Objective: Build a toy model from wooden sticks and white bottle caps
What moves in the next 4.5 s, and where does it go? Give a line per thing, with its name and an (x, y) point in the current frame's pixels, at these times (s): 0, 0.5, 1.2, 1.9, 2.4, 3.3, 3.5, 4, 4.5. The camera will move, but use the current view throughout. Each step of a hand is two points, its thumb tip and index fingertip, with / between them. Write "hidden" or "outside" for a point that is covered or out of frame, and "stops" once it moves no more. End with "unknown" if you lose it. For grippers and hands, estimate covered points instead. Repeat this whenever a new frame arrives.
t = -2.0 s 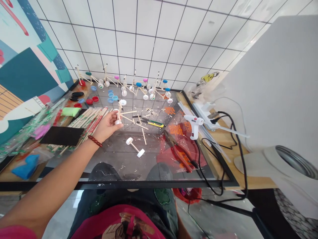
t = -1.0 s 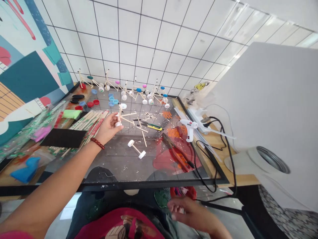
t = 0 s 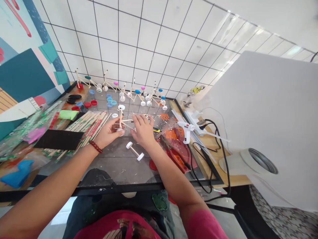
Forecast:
wooden stick frame with white cap wheel: (123, 123) (120, 124) (118, 125) (114, 124) stops
left hand: (126, 132)/(124, 119) (126, 129)/(124, 121) (125, 128)/(122, 126) (120, 124)/(117, 122) (122, 128)/(118, 121) (100, 113)/(105, 119) (102, 114)/(105, 119) (103, 114)/(104, 116) (104, 115)/(105, 116)
right hand: (132, 129)/(131, 116) (130, 129)/(128, 119) (129, 130)/(126, 121) (142, 124)/(141, 116) (140, 127)/(138, 121) (148, 120)/(146, 117) (150, 122)/(148, 120) (139, 122)/(139, 125) (140, 123)/(140, 123)

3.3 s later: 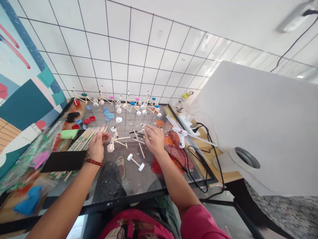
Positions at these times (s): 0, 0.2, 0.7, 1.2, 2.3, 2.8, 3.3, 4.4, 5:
short wooden stick: (142, 151) (142, 151) (142, 151) (142, 151) (142, 151) (142, 151) (131, 142) (136, 159) (123, 163)
left hand: (101, 131)/(106, 135) (103, 131)/(106, 135) (103, 131)/(104, 131) (104, 132)/(105, 132) (106, 132)/(107, 132) (106, 132)/(107, 132) (106, 132)/(107, 132) (134, 162)/(139, 159) (129, 158)/(129, 157)
right hand: (146, 131)/(143, 128) (147, 132)/(145, 131) (138, 133)/(138, 135) (139, 133)/(138, 134) (140, 142)/(139, 142) (138, 141)/(136, 142) (128, 143)/(130, 142) (137, 157)/(137, 158) (171, 164)/(173, 163)

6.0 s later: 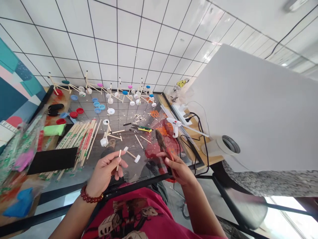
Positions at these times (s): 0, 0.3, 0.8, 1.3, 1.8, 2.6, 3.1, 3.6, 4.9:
short wooden stick: (119, 160) (119, 164) (123, 162) (129, 164) (132, 163) (136, 166) (140, 153) (138, 156) (128, 151)
red-handled pliers: (164, 146) (164, 148) (162, 150) (148, 166) (146, 168) (146, 168) (151, 160) (148, 155) (163, 148)
left hand: (125, 158)/(125, 153) (126, 162)/(126, 159) (130, 157)/(128, 157) (137, 160)/(135, 162) (138, 164)/(135, 168) (139, 163)/(140, 172) (141, 152)/(143, 160) (143, 151)/(142, 159) (134, 150)/(132, 146)
right hand: (164, 158)/(159, 156) (164, 161)/(159, 158) (160, 169)/(156, 156) (154, 193)/(141, 172) (155, 193)/(141, 179) (150, 182)/(149, 175) (152, 169)/(152, 167) (155, 165)/(152, 156) (161, 155)/(167, 150)

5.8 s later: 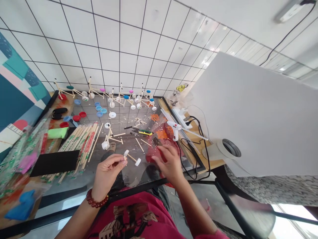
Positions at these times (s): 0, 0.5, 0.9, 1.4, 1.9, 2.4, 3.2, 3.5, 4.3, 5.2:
short wooden stick: (125, 158) (128, 145) (129, 137) (125, 137) (124, 138) (124, 137) (123, 138) (123, 140) (113, 158) (101, 153)
left hand: (129, 160)/(127, 160) (125, 153)/(127, 148) (120, 156)/(123, 155) (120, 156)/(123, 156) (120, 156)/(124, 156) (103, 152)/(103, 148) (116, 146)/(105, 132) (114, 146)/(101, 130) (116, 156)/(118, 154) (101, 150)/(106, 151)
right hand: (152, 156)/(154, 148) (125, 150)/(127, 149) (123, 137)/(125, 139) (122, 139)/(124, 140) (120, 139)/(122, 142) (120, 139)/(122, 141) (120, 140)/(122, 141) (123, 140)/(123, 142) (118, 156)/(114, 153) (172, 126)/(174, 126)

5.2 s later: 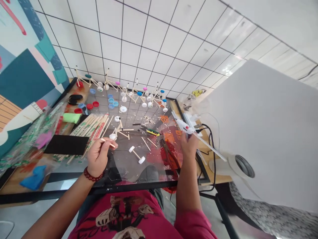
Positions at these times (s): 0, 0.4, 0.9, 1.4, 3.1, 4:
short wooden stick: (109, 143) (124, 152) (126, 151) (127, 151) (126, 148) (129, 151)
white hot glue gun: (186, 128) (162, 146) (152, 152) (152, 152) (181, 129) (180, 131)
left hand: (110, 141)/(114, 143) (126, 150)/(131, 152) (128, 152)/(133, 154) (128, 152)/(132, 155) (128, 151)/(126, 153) (132, 150)/(133, 152)
right hand: (182, 131)/(183, 131) (163, 153)/(162, 145) (155, 159)/(153, 150) (155, 159)/(154, 150) (177, 131)/(178, 128) (133, 161)/(128, 161)

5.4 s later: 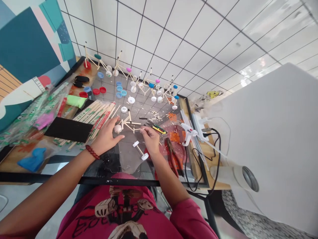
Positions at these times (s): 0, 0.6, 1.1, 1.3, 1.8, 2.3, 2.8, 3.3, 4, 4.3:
left hand: (124, 135)/(122, 118) (127, 131)/(123, 116) (128, 127)/(125, 117) stops

